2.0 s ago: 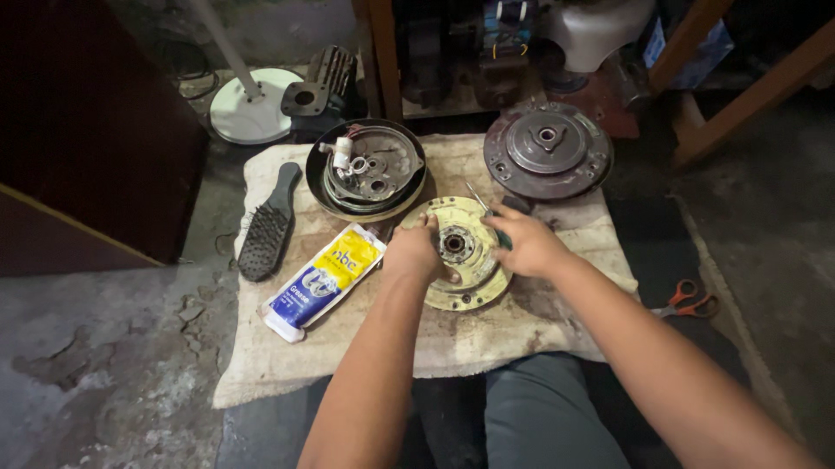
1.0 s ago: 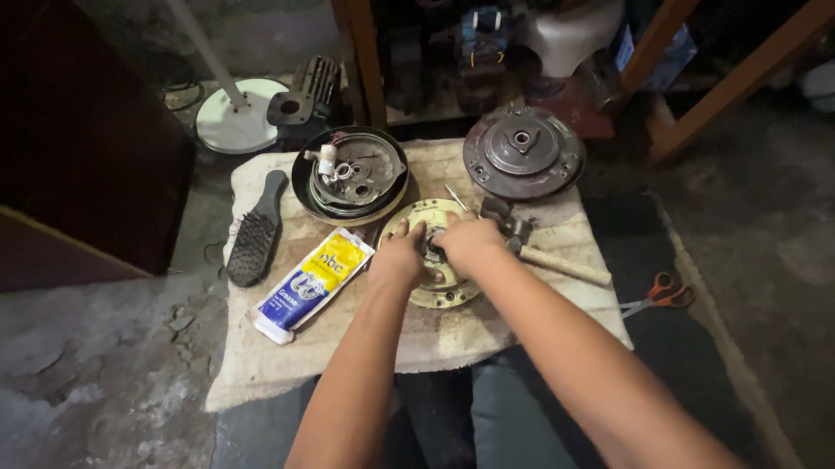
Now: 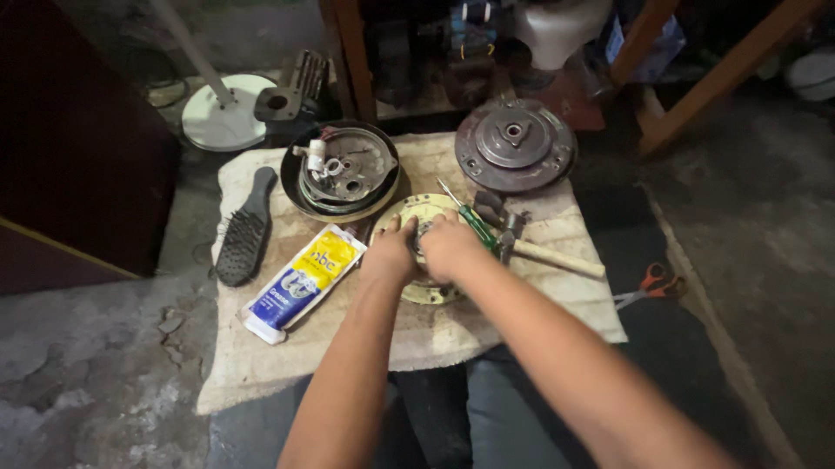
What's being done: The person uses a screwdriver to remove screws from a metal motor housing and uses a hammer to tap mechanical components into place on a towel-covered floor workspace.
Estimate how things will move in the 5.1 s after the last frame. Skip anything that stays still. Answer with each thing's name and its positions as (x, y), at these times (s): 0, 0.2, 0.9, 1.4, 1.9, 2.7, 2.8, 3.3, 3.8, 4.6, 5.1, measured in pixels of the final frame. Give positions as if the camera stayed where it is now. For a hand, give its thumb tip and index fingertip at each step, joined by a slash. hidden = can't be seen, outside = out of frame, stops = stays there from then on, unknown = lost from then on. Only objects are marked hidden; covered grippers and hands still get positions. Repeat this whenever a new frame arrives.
left hand: (424, 282)/(412, 219) (419, 272)/(414, 217) (431, 280)/(414, 216) (432, 282)/(416, 215) (430, 283)/(397, 216) (404, 234)/(367, 225) (406, 233)/(377, 218) (407, 223)/(369, 206) (411, 232)/(379, 211) (411, 239)/(370, 200) (416, 246)/(360, 190)
right hand: (441, 265)/(436, 247) (422, 268)/(427, 265) (429, 259)/(436, 249) (427, 262)/(427, 242) (445, 277)/(451, 221) (454, 291)/(446, 223) (453, 291)/(449, 219) (443, 280)/(446, 207) (450, 283)/(446, 214) (446, 282)/(437, 243) (448, 284)/(441, 243)

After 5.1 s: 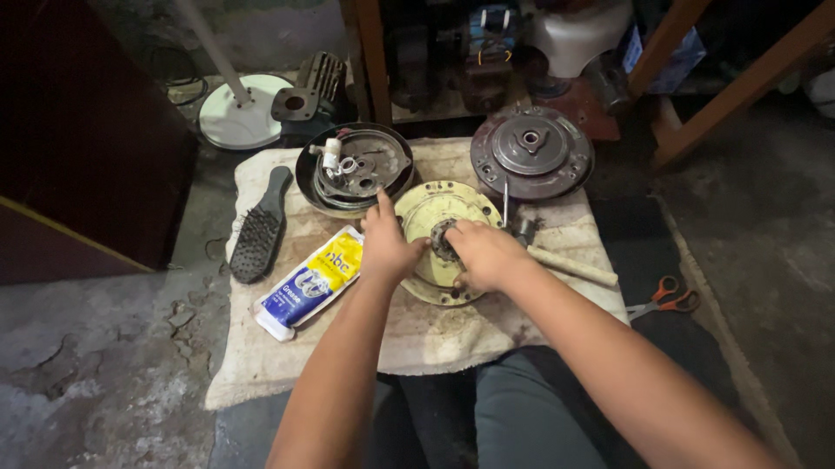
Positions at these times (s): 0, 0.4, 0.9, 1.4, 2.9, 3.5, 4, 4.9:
thin metal punch rod: hidden hidden hidden hidden hidden (418, 219) (434, 220) (439, 212)
left hand: (427, 245)/(374, 187) (432, 282)/(400, 223) (445, 290)/(404, 223) (374, 250)/(375, 244) (377, 250)/(380, 245) (424, 208)/(420, 202) (437, 232)/(441, 221) (433, 234)/(440, 211)
right hand: (459, 284)/(453, 243) (455, 284)/(441, 238) (461, 280)/(443, 229) (457, 284)/(444, 236) (460, 281)/(446, 231) (460, 284)/(444, 236) (461, 259)/(453, 217) (554, 270)/(558, 252)

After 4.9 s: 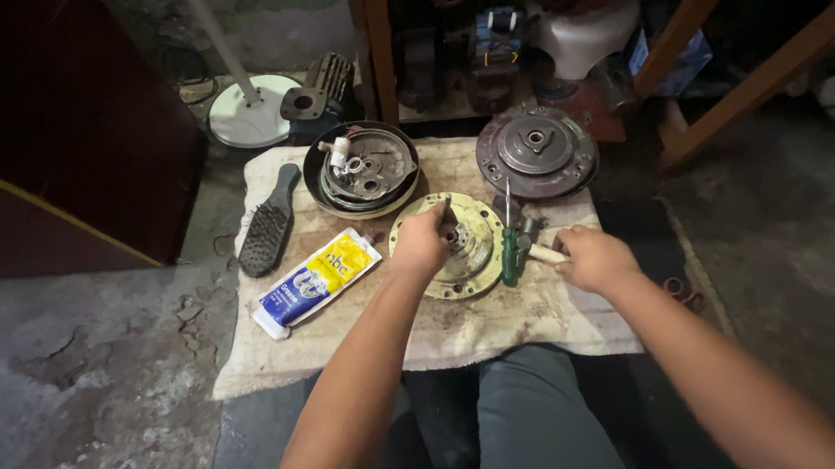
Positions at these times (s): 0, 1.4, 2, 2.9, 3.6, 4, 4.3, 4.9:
claw hammer with pale handle: (553, 257) (516, 143) (516, 129) (494, 189) (495, 195) (491, 194) (512, 125) (519, 175)
right hand: (560, 269)/(564, 251) (528, 144)/(511, 155) (520, 146)/(513, 159) (504, 190)/(500, 201) (503, 197)/(503, 210) (496, 193)/(503, 214) (533, 130)/(516, 148) (531, 180)/(524, 199)

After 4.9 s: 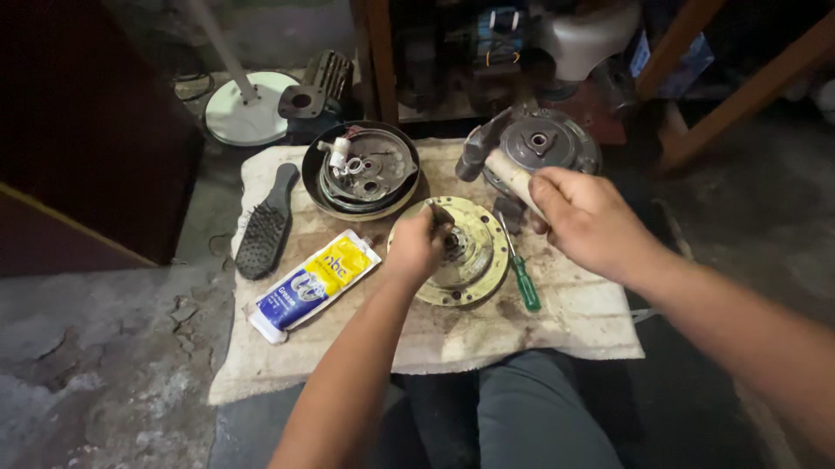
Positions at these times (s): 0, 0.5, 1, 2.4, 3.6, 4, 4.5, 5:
claw hammer with pale handle: (519, 181) (510, 208) (508, 197) (528, 131) (486, 204) (511, 130) (495, 164) (489, 197)
thin metal punch rod: (434, 216) (436, 198) (447, 213) (446, 221) (441, 229) (440, 213) (438, 213) (441, 222)
left hand: (447, 230)/(441, 223) (453, 216)/(454, 208) (452, 229)/(455, 221) (447, 240)/(454, 230) (445, 240)/(448, 231) (445, 230)/(449, 220) stops
right hand: (531, 185)/(524, 204) (523, 212)/(519, 223) (520, 203)/(515, 217) (541, 152)/(522, 166) (490, 199)/(494, 205) (520, 148)/(514, 192) (485, 181)/(484, 192) (490, 193)/(493, 193)

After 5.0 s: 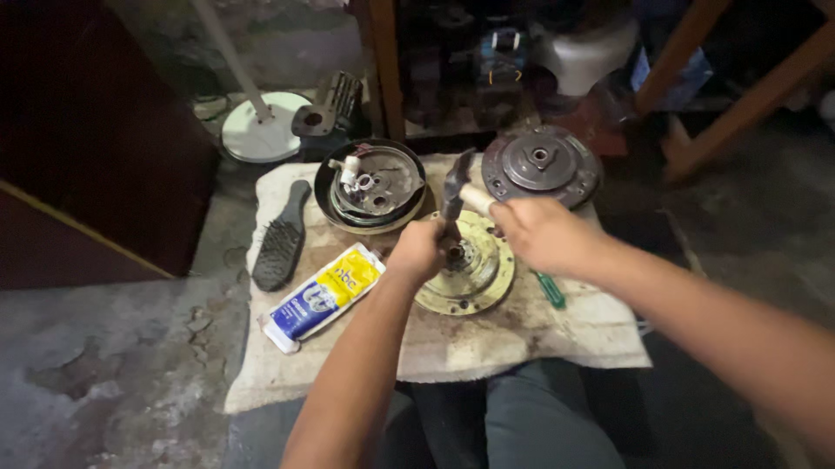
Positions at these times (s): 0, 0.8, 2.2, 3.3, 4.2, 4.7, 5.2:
claw hammer with pale handle: (489, 206) (569, 243) hidden (570, 220) (585, 224) (607, 215) (591, 225)
left hand: (447, 241)/(453, 229) (433, 266)/(422, 252) (414, 259)/(394, 247) (477, 330)/(465, 300) (419, 284)/(415, 273) (424, 268)/(421, 265) (425, 274)/(422, 271)
right hand: (490, 202)/(493, 202) (570, 263)/(581, 262) (484, 251)/(499, 235) (573, 249)/(573, 239) (568, 239)/(563, 230) (568, 247)/(564, 237) (567, 249)/(569, 234)

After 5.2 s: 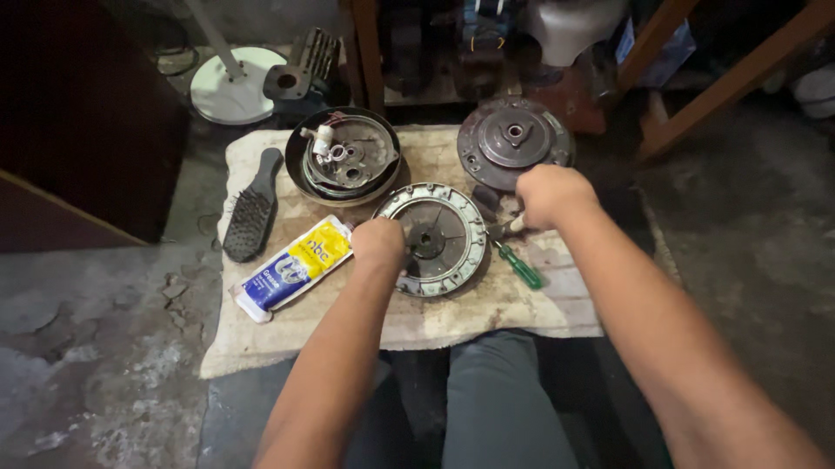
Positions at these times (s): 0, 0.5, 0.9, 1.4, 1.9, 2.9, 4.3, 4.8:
green-handled screwdriver: (511, 258) (511, 258) (511, 258) (493, 243) (498, 192) (443, 226) (429, 208) hidden
claw hammer with pale handle: (519, 221) (524, 217) (523, 229) (503, 245) stops
left hand: (395, 247)/(392, 244) (392, 251)/(390, 245) (389, 244)/(388, 240) (387, 238)/(388, 240) (387, 239)/(388, 241) (385, 243)/(385, 243) (421, 292)/(388, 216) (420, 292)/(389, 214)
right hand: (528, 228)/(531, 213) (535, 222)/(532, 211) (524, 260)/(528, 233) (509, 270)/(504, 240) (491, 195)/(497, 169) (443, 225)/(444, 204) (424, 207)/(429, 198) (439, 160)/(429, 185)

